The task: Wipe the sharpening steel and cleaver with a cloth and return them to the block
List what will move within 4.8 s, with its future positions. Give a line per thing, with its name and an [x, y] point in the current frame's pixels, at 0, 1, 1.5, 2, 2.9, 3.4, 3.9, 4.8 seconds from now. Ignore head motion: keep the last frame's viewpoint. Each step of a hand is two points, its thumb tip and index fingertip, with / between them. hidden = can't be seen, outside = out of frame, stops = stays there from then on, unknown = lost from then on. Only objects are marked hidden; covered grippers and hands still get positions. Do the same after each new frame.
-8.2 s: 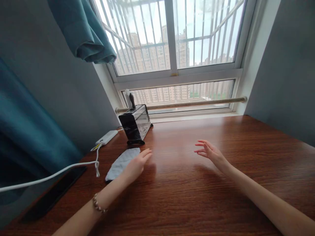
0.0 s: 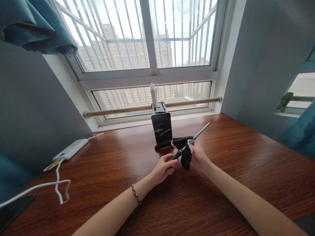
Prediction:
light grey cloth with black backing: [185, 149] [182, 156] [193, 142] [213, 137] [222, 135] [184, 151] [183, 156] [184, 157]
sharpening steel with black handle: [188, 144] [185, 147] [189, 148] [195, 151] [195, 153] [186, 145] [186, 144] [188, 143]
left hand: [178, 162]/[177, 160] [175, 158]/[173, 169] [180, 157]/[178, 165] [185, 167]/[181, 171] [182, 167]/[180, 172] [178, 161]/[177, 166] [177, 161]/[175, 164] [177, 159]/[176, 163]
right hand: [188, 142]/[186, 144] [182, 150]/[184, 145] [194, 137]/[195, 136] [214, 129]/[214, 133] [225, 128]/[218, 131] [187, 145]/[185, 143] [181, 152]/[180, 150] [181, 154]/[180, 152]

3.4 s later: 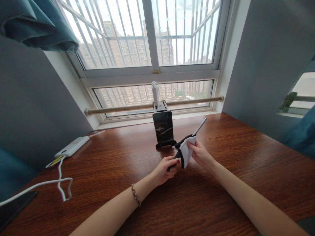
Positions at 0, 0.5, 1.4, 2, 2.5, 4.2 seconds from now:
light grey cloth with black backing: [186, 149] [184, 155] [185, 156] [185, 158] hidden [191, 152]
right hand: [188, 143]/[187, 142] [183, 151]/[181, 149] [182, 153]/[181, 151] [182, 155]/[182, 154] unknown

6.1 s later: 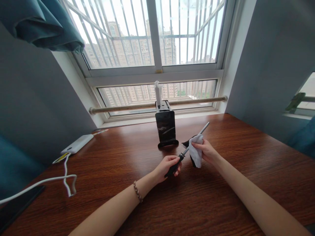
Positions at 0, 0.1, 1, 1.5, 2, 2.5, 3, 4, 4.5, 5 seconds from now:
light grey cloth with black backing: hidden [192, 155] [209, 138] [217, 134] [217, 134] [197, 145] [191, 155] stops
left hand: [180, 157]/[181, 165] [181, 158]/[180, 164] [181, 158]/[181, 166] [183, 161]/[181, 166] [181, 160]/[181, 169] [180, 158]/[179, 164] [179, 157]/[180, 165] [180, 158]/[181, 165] [181, 159]/[180, 164] [185, 164]/[180, 162]

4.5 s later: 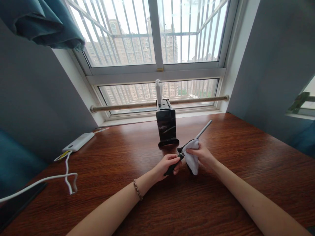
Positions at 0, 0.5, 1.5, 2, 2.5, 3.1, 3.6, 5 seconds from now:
light grey cloth with black backing: [191, 155] [192, 155] [196, 149] [214, 137] [217, 135] [218, 134] [202, 142] [189, 157]
sharpening steel with black handle: [188, 148] [188, 147] [188, 149] [194, 152] [194, 151] [191, 151] [187, 149] [185, 150]
left hand: [181, 158]/[180, 164] [185, 164]/[180, 162] [183, 158]/[183, 165] [187, 163]/[184, 169] [186, 168]/[183, 167] [180, 159]/[184, 169] [182, 162]/[181, 168] [182, 161]/[181, 166]
right hand: [187, 151]/[186, 148] [186, 151]/[186, 149] [192, 143]/[193, 142] [212, 130]/[215, 130] [216, 129]/[217, 129] [217, 127]/[218, 129] [200, 136]/[201, 135] [185, 151]/[185, 149]

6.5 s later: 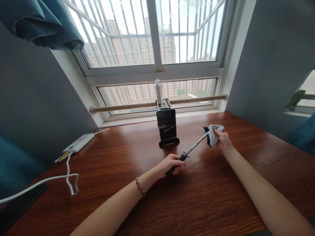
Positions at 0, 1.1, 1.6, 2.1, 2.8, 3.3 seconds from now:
light grey cloth with black backing: [214, 134] [188, 156] [188, 161] [186, 163] [188, 160] [188, 160]
sharpening steel with black handle: [190, 150] [148, 132] [113, 76] [150, 75] [154, 72] [164, 75]
left hand: [186, 164]/[184, 167] [131, 116]/[129, 114] [64, 43]/[71, 55] [145, 46]/[140, 51] [154, 47]/[150, 48] [167, 58]/[164, 54]
right hand: [211, 128]/[214, 127] [185, 148]/[183, 151] [182, 152]/[182, 155] [180, 154]/[180, 157] [182, 151]/[182, 155] [182, 150]/[183, 154]

